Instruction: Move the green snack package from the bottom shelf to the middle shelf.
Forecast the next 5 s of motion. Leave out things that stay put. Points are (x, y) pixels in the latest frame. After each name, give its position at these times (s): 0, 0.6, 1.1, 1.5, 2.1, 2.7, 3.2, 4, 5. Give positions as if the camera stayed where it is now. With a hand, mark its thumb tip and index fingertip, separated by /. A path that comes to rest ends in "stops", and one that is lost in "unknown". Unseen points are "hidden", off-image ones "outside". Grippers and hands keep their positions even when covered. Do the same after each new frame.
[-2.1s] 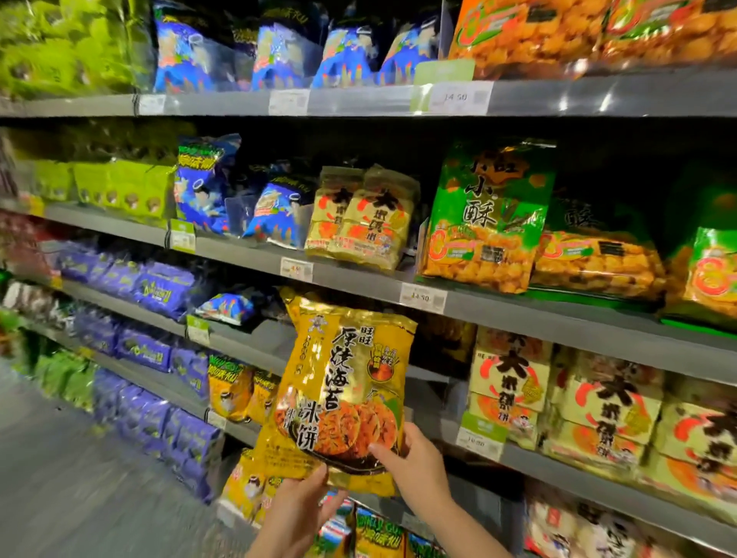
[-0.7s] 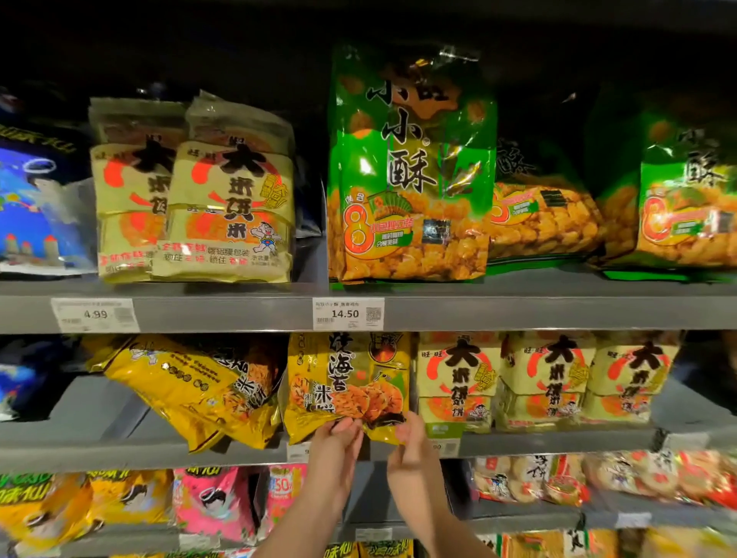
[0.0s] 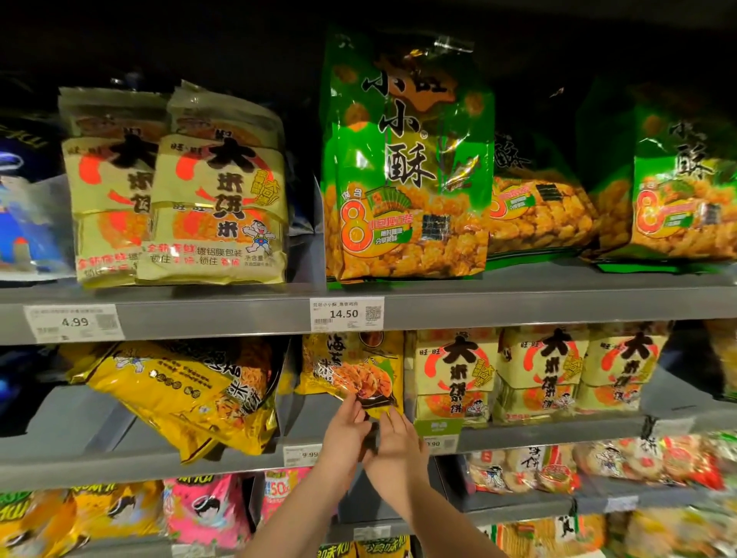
yellow seaweed rice cracker bag: (351, 368) (367, 369) stops
green snack bag: (407, 161) (407, 161) (407, 161) (407, 161) (407, 161) (407, 161) (407, 161) (402, 190) (445, 157)
green snack bag: (539, 198) (539, 198) (543, 185) (532, 192) (571, 173) (575, 173) (578, 184) stops
left hand: (366, 429)/(353, 396) (443, 341)/(453, 337) (579, 227)/(547, 184) (553, 237)/(521, 198) (537, 262)/(529, 262) (534, 274)/(524, 251) (502, 254)/(494, 226) (376, 219)/(384, 202) (367, 235)/(351, 223)
right hand: (368, 439)/(383, 404) (469, 334)/(463, 333) (598, 215)/(598, 200) (578, 208)/(590, 202) (611, 246)/(630, 256) (628, 245)/(638, 240) (618, 226)/(623, 218) (447, 181)/(450, 173) (473, 263)/(497, 270)

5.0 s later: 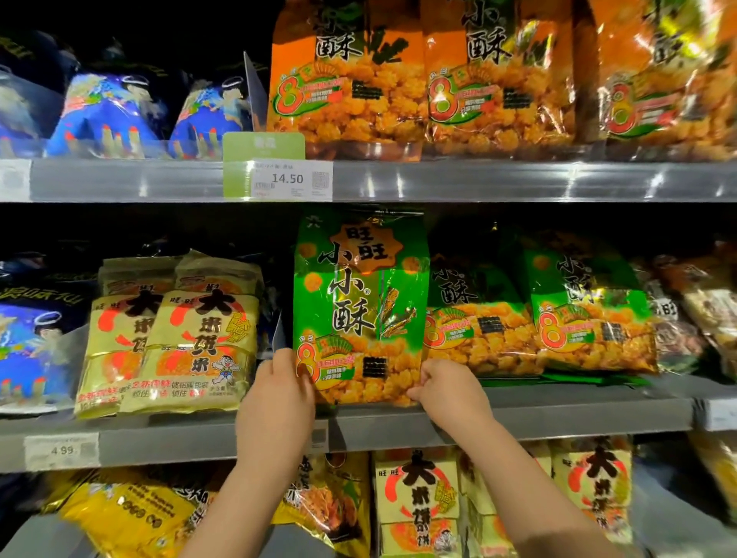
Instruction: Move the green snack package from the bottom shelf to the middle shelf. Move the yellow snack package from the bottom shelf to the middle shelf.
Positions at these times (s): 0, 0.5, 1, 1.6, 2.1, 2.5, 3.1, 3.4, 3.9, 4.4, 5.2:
green snack bag: (359, 308) (357, 310) (351, 314) (361, 310) (344, 312) (343, 310) (346, 308) (345, 309) (353, 309) (351, 307) (342, 334)
left hand: (307, 368)/(297, 357) (286, 380)/(286, 393) (275, 382)/(272, 373) (289, 372)/(285, 388) (277, 374)/(270, 392) (280, 365)/(274, 391) (287, 371)/(269, 401) (289, 376)/(268, 401) (293, 385)/(275, 402) (290, 381)/(276, 395) (279, 373)/(265, 404)
right hand: (408, 384)/(422, 393) (410, 377)/(412, 390) (413, 388)/(422, 404) (419, 390)/(431, 405) (403, 384)/(417, 401) (398, 367)/(412, 385) (397, 357)/(412, 376) (394, 352)/(413, 355) (404, 378)/(416, 395) (408, 373)/(412, 381) (396, 351)/(407, 358)

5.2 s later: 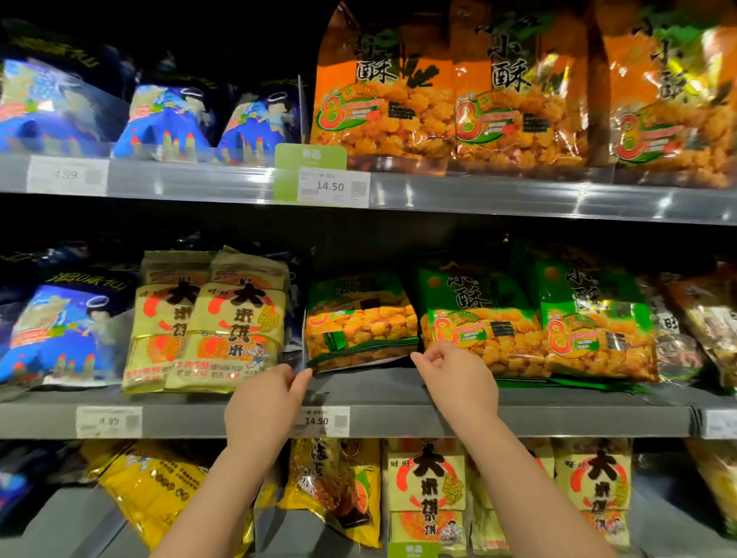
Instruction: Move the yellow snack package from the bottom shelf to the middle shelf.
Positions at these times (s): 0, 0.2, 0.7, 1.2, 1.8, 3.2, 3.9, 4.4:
pale yellow rice cracker pack: (165, 322) (165, 322) (165, 322) (157, 315) (188, 304) outside (471, 492) (466, 498)
pale yellow rice cracker pack: (234, 320) (234, 320) (234, 320) (226, 316) (249, 315) outside (614, 489) (607, 489)
left hand: (308, 361)/(295, 389) (285, 359)/(274, 390) (171, 355)/(154, 346) (154, 347)/(132, 329) (181, 335)/(132, 296) outside (503, 513)/(463, 505) (511, 524)/(500, 538)
right hand: (416, 347)/(424, 355) (390, 346)/(396, 357) (243, 348)/(258, 338) (202, 345)/(250, 335) (235, 346)/(300, 316) outside (610, 521)/(646, 500) (609, 526)/(625, 547)

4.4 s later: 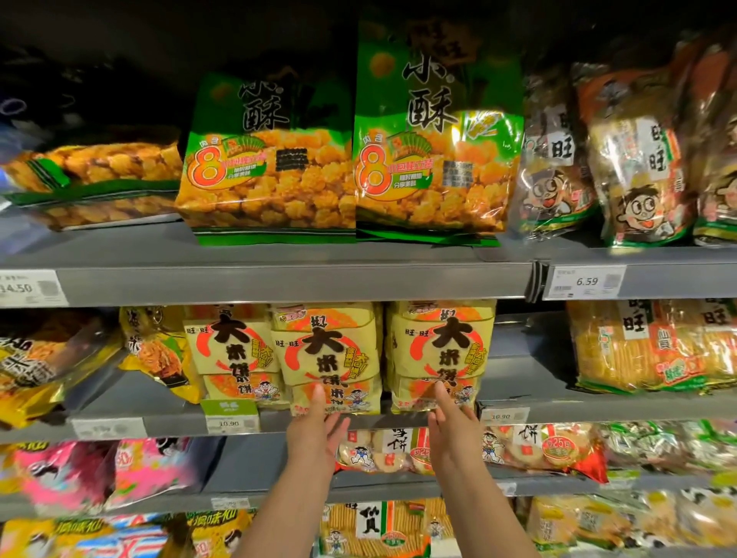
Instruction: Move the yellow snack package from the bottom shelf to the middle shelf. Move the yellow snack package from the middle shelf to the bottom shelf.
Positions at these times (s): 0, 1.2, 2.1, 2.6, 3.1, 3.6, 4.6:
yellow seaweed rice cracker bag: (48, 362) (48, 362) (48, 362) (48, 362) (48, 362) (48, 362) (28, 359)
pale yellow rice cracker pack: (328, 357) (341, 354) (332, 364) (344, 348) (333, 355) stops
left hand: (325, 385)/(324, 395) (329, 375)/(340, 390) (373, 422)/(350, 361) (328, 382)/(304, 339) (34, 415)/(36, 458) outside outside
right hand: (433, 385)/(458, 400) (436, 359)/(416, 361) (391, 388)/(450, 351) (369, 375)/(391, 342) (138, 384)/(133, 397) outside/(29, 401) outside/(23, 388)

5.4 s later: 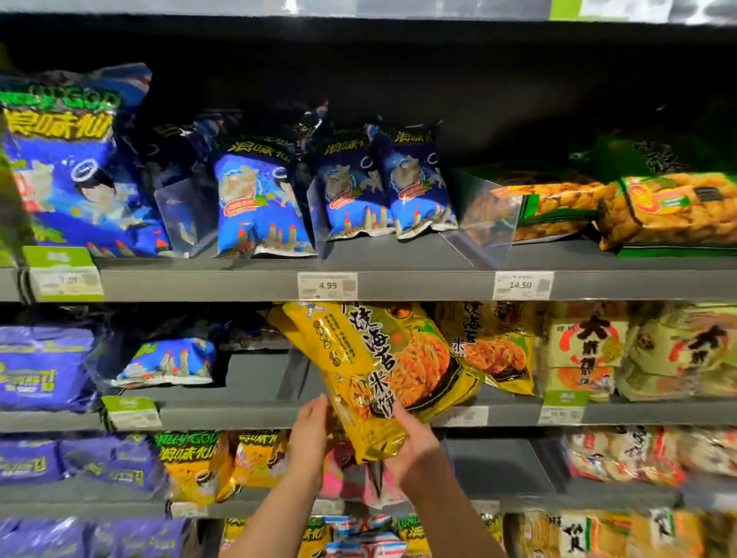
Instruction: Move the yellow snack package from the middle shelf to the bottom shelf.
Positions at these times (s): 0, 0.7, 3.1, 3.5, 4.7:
yellow seaweed rice cracker bag: (386, 374) (493, 385) (483, 349) (494, 349) (480, 340)
yellow seaweed rice cracker bag: (309, 345) (336, 347) (380, 399) (380, 401) (372, 408)
left hand: (325, 384)/(334, 401) (382, 371)/(359, 378) (422, 461)/(379, 429) (414, 462)/(367, 434) (424, 479)/(391, 455)
right hand: (391, 399)/(369, 397) (481, 422)/(471, 422) (467, 400)/(474, 381) (492, 386)/(483, 392) (490, 385)/(515, 346)

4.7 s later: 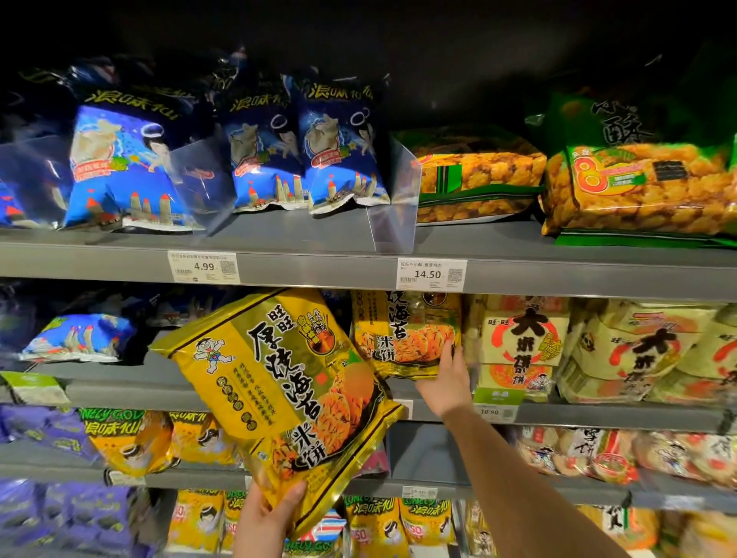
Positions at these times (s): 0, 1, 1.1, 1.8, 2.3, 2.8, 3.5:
yellow seaweed rice cracker bag: (409, 330) (439, 337) (439, 337) hidden hidden hidden hidden
yellow seaweed rice cracker bag: (282, 397) (338, 407) (357, 401) (412, 349) (413, 344) (412, 339) (406, 337)
left hand: (307, 481)/(285, 450) (338, 504)/(329, 468) (350, 497)/(340, 459) (363, 384)/(357, 370) (373, 397)/(374, 363) (393, 386)/(400, 339) (389, 362)/(395, 308)
right hand: (417, 379)/(452, 337) (401, 450)/(427, 413) (416, 449)/(442, 417) (446, 419)/(466, 391) (407, 406)/(407, 362) (403, 388)/(403, 347) (423, 388)/(459, 339)

